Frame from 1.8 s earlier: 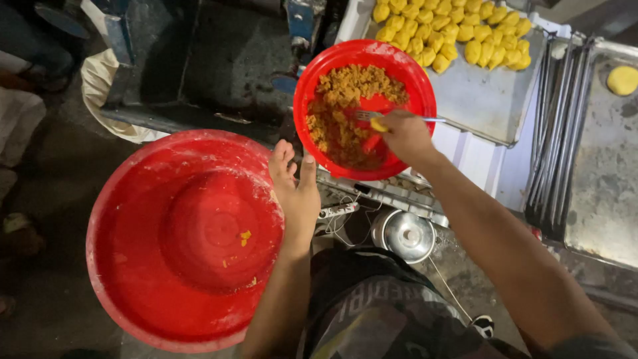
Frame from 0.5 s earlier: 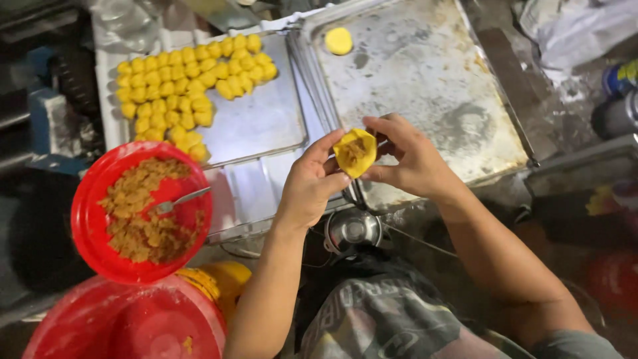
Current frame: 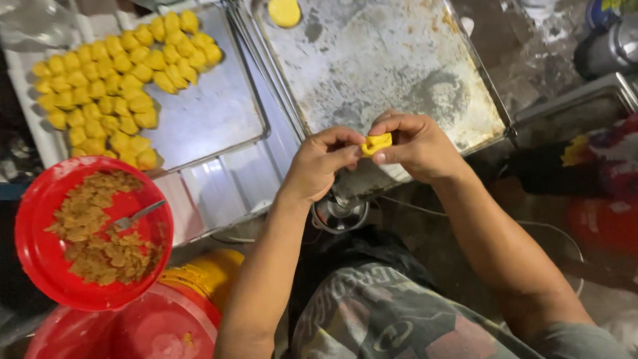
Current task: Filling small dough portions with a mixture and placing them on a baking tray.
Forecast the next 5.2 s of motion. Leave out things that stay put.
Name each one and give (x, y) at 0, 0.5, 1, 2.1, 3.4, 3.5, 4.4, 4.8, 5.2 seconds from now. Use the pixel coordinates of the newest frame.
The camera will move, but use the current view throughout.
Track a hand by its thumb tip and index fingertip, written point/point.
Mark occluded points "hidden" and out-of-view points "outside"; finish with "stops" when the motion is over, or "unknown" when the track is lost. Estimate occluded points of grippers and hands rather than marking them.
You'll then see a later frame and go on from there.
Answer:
yellow dough portion: (376, 145) (368, 132) (373, 128) (358, 135) (302, 57) (301, 52) (308, 48) stops
yellow dough portion: (141, 103) (141, 103) (141, 103) (141, 103) (141, 103) (141, 103) (141, 103) (162, 82) (181, 102)
left hand: (360, 152)/(360, 139) (366, 138)/(368, 136) (364, 127)/(360, 117) (344, 143)/(333, 130) (257, 242)/(254, 233) (259, 240)/(255, 230) (234, 292)/(232, 280) (211, 344)/(212, 333) (172, 306)/(151, 278)
right hand: (371, 163)/(375, 134) (378, 143)/(372, 132) (379, 134)/(373, 122) (378, 131)/(381, 116) (310, 47)/(310, 43) (309, 41)/(310, 38) (177, 109)/(173, 101) (164, 85)/(166, 73) (192, 87)/(210, 100)

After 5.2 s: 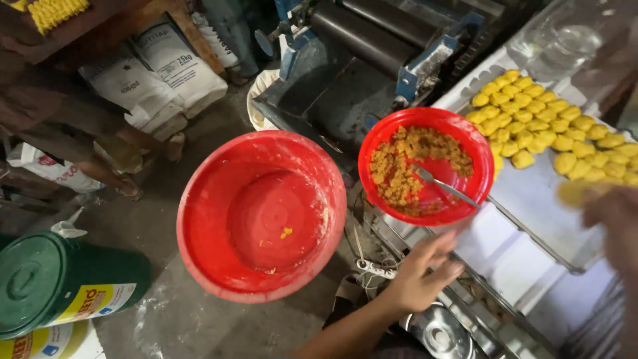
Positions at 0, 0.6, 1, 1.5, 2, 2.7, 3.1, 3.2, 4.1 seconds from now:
yellow dough portion: (578, 192) (484, 246) (448, 260) (443, 197) (416, 180) (471, 186) (462, 202) (464, 210) outside
left hand: (457, 269)/(452, 235) (477, 237)/(479, 241) (450, 234)/(446, 235) (384, 210)/(374, 204) (389, 209)/(373, 196) (433, 198)/(412, 173) (435, 204)/(448, 187) (444, 182)/(476, 190) outside
right hand: (596, 196)/(592, 214) (489, 251)/(489, 243) (464, 263)/(466, 260) (438, 203)/(446, 193) (419, 189)/(417, 183) (464, 187)/(475, 182) (468, 201)/(477, 197) (465, 210)/(475, 206) outside

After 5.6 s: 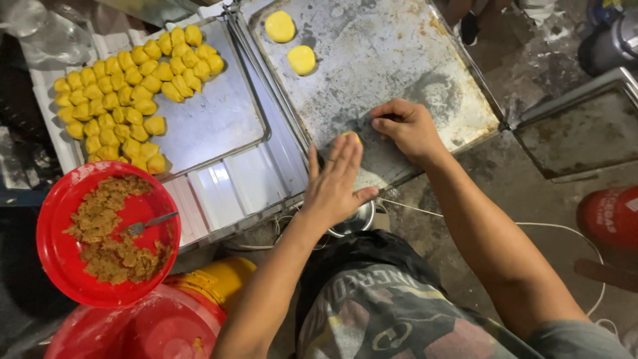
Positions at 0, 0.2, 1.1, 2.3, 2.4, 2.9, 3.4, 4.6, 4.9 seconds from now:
yellow dough portion: (349, 139) (346, 144) (318, 97) (323, 94) stops
yellow dough portion: (155, 126) (155, 126) (155, 126) (155, 126) (155, 126) (155, 126) hidden (154, 283) (91, 267)
left hand: (378, 192)/(358, 145) (374, 191)/(359, 149) (292, 207)/(287, 198) (286, 210)/(281, 198) (288, 208)/(281, 197) (222, 165)/(213, 157) (169, 107)/(166, 105) (143, 310)/(153, 287) (123, 324)/(127, 314)
right hand: (375, 125)/(376, 113) (375, 128)/(375, 117) (323, 89)/(325, 77) (299, 55)/(303, 49) (305, 60)/(306, 57) (312, 62)/(306, 55) unknown

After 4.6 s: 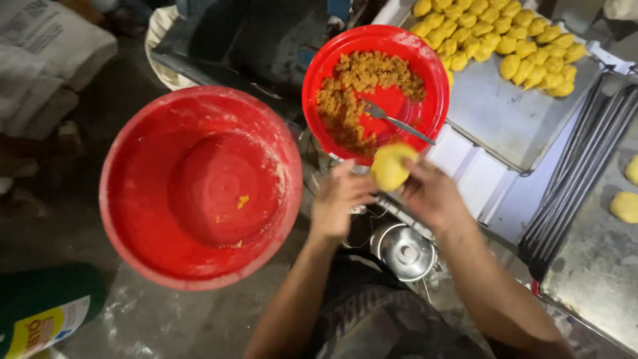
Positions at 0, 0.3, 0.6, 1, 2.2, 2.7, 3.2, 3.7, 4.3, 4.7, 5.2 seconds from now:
yellow dough portion: (392, 166) (357, 101) (348, 118) (373, 109) (403, 128) (624, 270) (636, 270) (622, 270) (624, 272) (606, 266) outside
left hand: (342, 165)/(352, 157) (319, 155)/(308, 146) (330, 149)/(320, 140) (308, 138)/(289, 126) (388, 156)/(385, 108) (564, 255)/(579, 244) (582, 262)/(594, 262) (593, 258)/(602, 251) (579, 317)/(613, 275) (563, 297)/(595, 281) (507, 254)/(521, 238)
right hand: (413, 160)/(407, 158) (360, 110)/(359, 102) (356, 127)/(354, 124) (371, 115)/(382, 105) (399, 158)/(415, 103) (589, 282)/(613, 261) (620, 280)/(628, 271) (606, 271)/(613, 266) (625, 278)/(635, 274) (630, 276)/(637, 271) (633, 264)/outside

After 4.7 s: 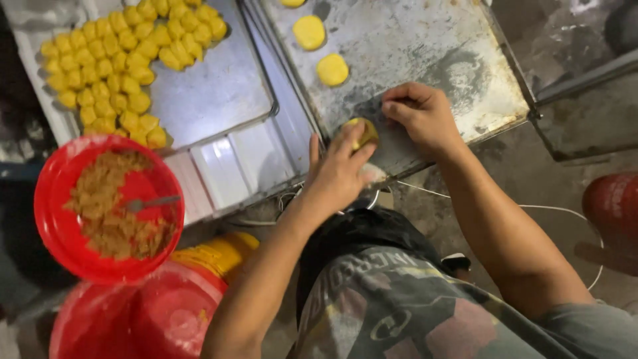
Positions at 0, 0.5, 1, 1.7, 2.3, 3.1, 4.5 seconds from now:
yellow dough portion: (361, 133) (361, 117) (355, 108) stops
yellow dough portion: (169, 59) (169, 59) (169, 59) (169, 59) (176, 58) (184, 243) (123, 218)
left hand: (373, 175)/(375, 142) (309, 198)/(301, 179) (296, 204)/(284, 188) (158, 86)/(149, 73) (175, 50)/(172, 58) (157, 252)/(177, 238) (114, 296)/(99, 299)
right hand: (387, 112)/(389, 102) (367, 115)/(362, 102) (363, 107)/(361, 95) (430, 131)/(431, 122) (442, 145)/(445, 134) (189, 253)/(194, 247) (127, 223)/(123, 217)

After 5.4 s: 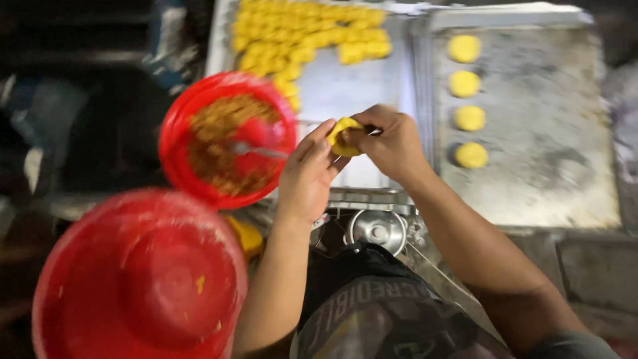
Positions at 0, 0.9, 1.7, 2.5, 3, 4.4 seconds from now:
yellow dough portion: (346, 137) (536, 203) (490, 185) (495, 189) stops
left hand: (326, 146)/(331, 122) (509, 209)/(520, 194) (469, 189)/(481, 173) (487, 242)/(490, 194) (468, 187)/(479, 180) (444, 200)/(445, 189)
right hand: (349, 139)/(352, 123) (522, 220)/(528, 194) (485, 197)/(484, 190) (511, 182)/(514, 173) (500, 185)/(502, 175) (494, 169)/(501, 157)

